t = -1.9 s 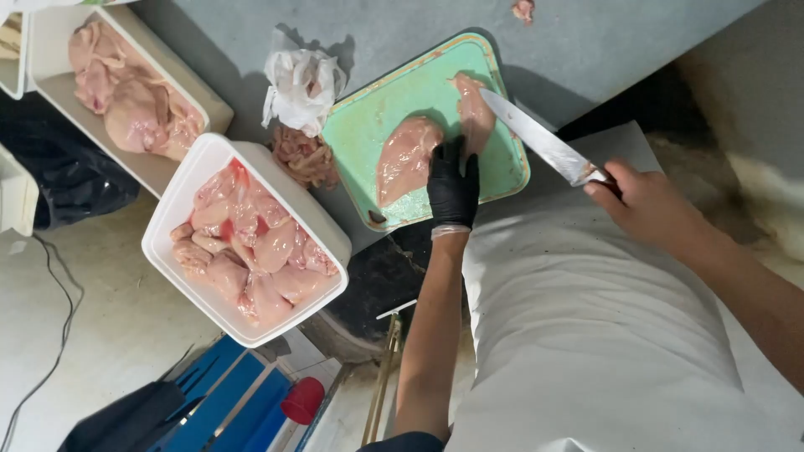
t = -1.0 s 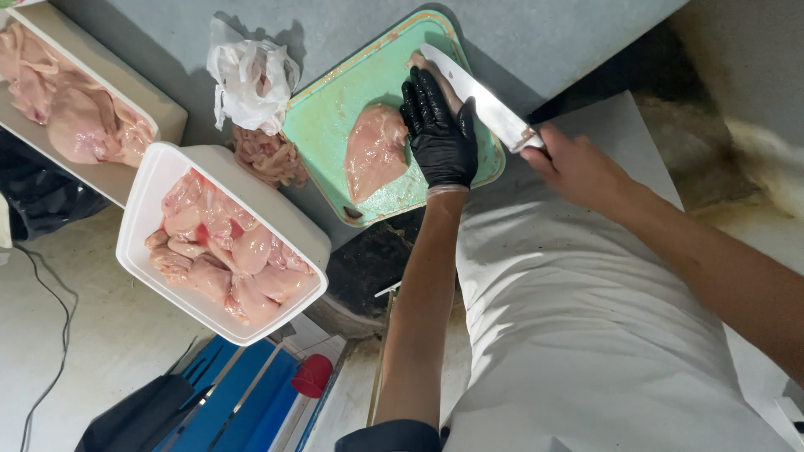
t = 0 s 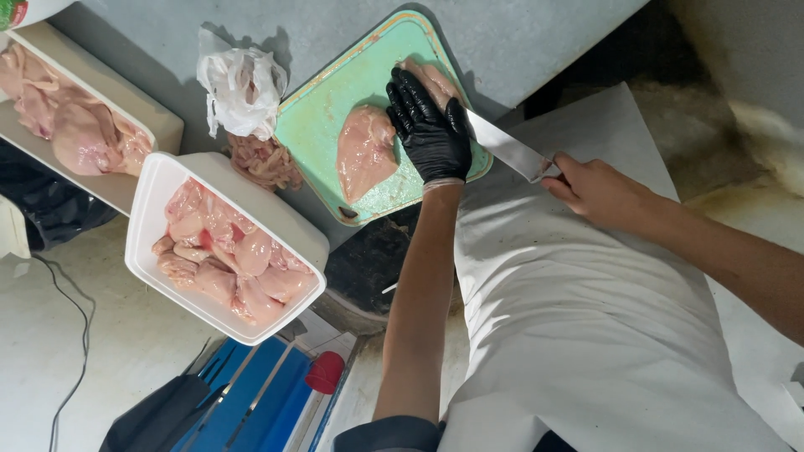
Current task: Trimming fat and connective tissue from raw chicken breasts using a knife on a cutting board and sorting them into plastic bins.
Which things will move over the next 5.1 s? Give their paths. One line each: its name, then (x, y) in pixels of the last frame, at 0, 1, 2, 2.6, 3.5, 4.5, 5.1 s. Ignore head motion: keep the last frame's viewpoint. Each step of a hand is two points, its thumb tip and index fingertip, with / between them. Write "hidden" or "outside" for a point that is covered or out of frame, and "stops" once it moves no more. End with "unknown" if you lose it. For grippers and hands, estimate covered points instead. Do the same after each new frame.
large kitchen knife: (505, 147) (510, 136) (528, 106) (536, 101) (479, 140) (460, 67) (481, 117)
small narrow chicken piece: (436, 85) (437, 95) (437, 90) (362, 128) hidden hidden hidden
large chicken breast: (364, 151) (364, 151) (364, 151) (364, 151) (387, 130) (448, 79) (445, 73)
left hand: (454, 97)/(404, 76) (427, 113)/(422, 100) (439, 87)/(393, 69) (353, 136)/(323, 114) (395, 136)/(387, 102) (459, 92)/(439, 51) (464, 93)/(439, 53)
right hand: (547, 186)/(552, 183) (560, 175)/(579, 174) (572, 166)/(594, 164) (579, 167)/(606, 175) (528, 178)/(550, 190) (502, 103)/(531, 112) (506, 135)/(522, 134)

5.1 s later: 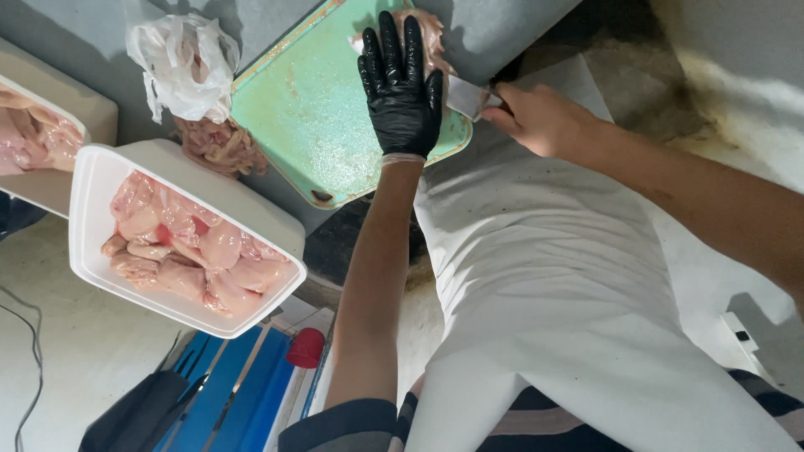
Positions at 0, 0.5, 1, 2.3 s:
large kitchen knife: (460, 94) (449, 112) (480, 166) (468, 155)
large chicken breast: (421, 48) (423, 56) (423, 58) (415, 76)
left hand: (440, 68)/(411, 24) (455, 74)/(409, 25) (446, 64)/(400, 26) (117, 215)/(105, 203)
right hand: (487, 114)/(502, 111) (466, 124)/(487, 125) (521, 180)/(548, 188) (519, 180)/(547, 174)

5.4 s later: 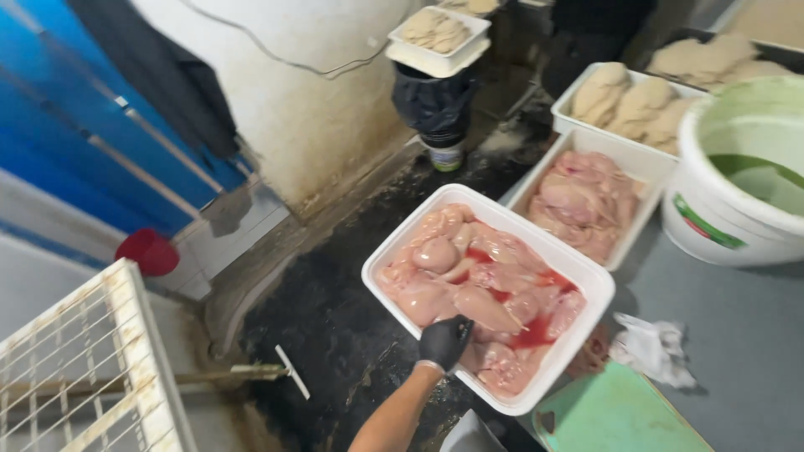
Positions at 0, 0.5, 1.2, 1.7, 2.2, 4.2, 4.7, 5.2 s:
left hand: (468, 324)/(467, 335) (534, 371)/(527, 352) outside outside outside outside outside outside

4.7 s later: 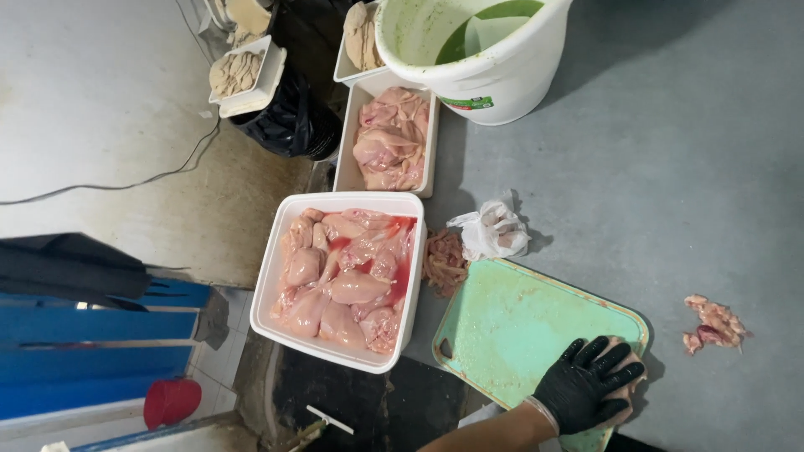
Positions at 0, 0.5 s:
large chicken breast: (616, 377) (597, 392)
left hand: (624, 406)/(640, 369) (600, 358)/(603, 342)

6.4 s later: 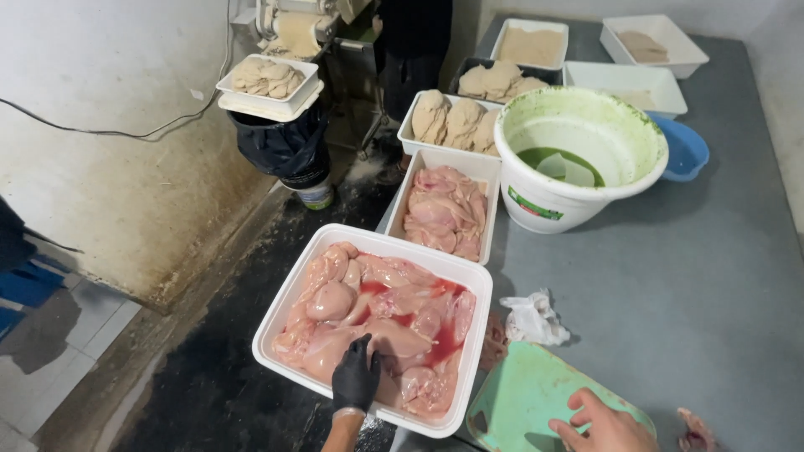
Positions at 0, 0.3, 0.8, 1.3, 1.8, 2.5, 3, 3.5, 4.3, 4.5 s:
left hand: (377, 353)/(370, 335) (376, 351)/(369, 335) (377, 351)/(370, 336) (377, 351)/(373, 337) (532, 431)/(545, 416) outside outside/(609, 445) outside/(609, 449) outside outside
right hand: (554, 419)/(576, 415) (559, 421)/(586, 423) (585, 447)/(612, 439) outside outside outside outside outside outside outside

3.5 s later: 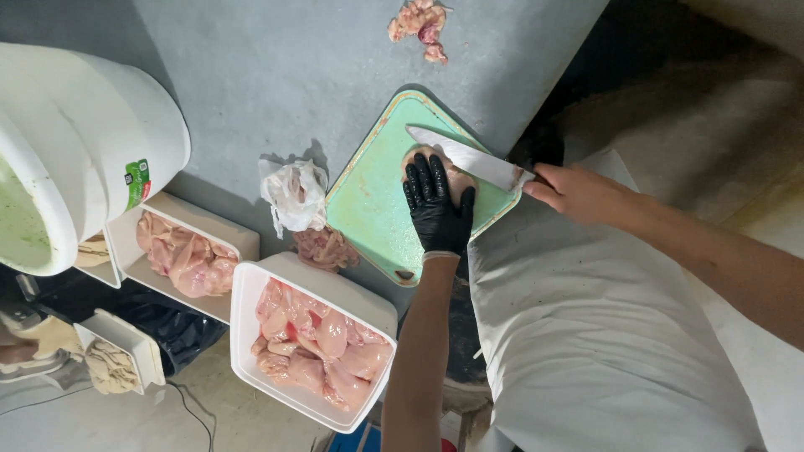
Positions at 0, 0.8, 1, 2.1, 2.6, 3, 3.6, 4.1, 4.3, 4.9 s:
large kitchen knife: (484, 164) (477, 176) (474, 176) (507, 209) (501, 222) (493, 227) (513, 283) (521, 292) (514, 268) (437, 195)
large chicken breast: (445, 178) (445, 174) (450, 179) (459, 180) (462, 177) (463, 178) (463, 171) (459, 189) (451, 186) (456, 181)
left hand: (473, 188)/(435, 158) (477, 190)/(444, 160) (478, 187)/(445, 159) (495, 186)/(449, 156) (504, 189)/(453, 155) (508, 191)/(453, 154) (494, 178)/(450, 153) (422, 178)/(420, 168) (390, 183)/(393, 177) (380, 193)/(388, 195)
right hand: (527, 185)/(535, 177) (512, 188)/(534, 197) (515, 194)/(531, 190) (545, 220)/(572, 222) (521, 234)/(545, 236) (508, 235)/(529, 236) (560, 292)/(582, 290) (568, 296)/(589, 290) (565, 277)/(583, 273) (472, 230)/(487, 234)

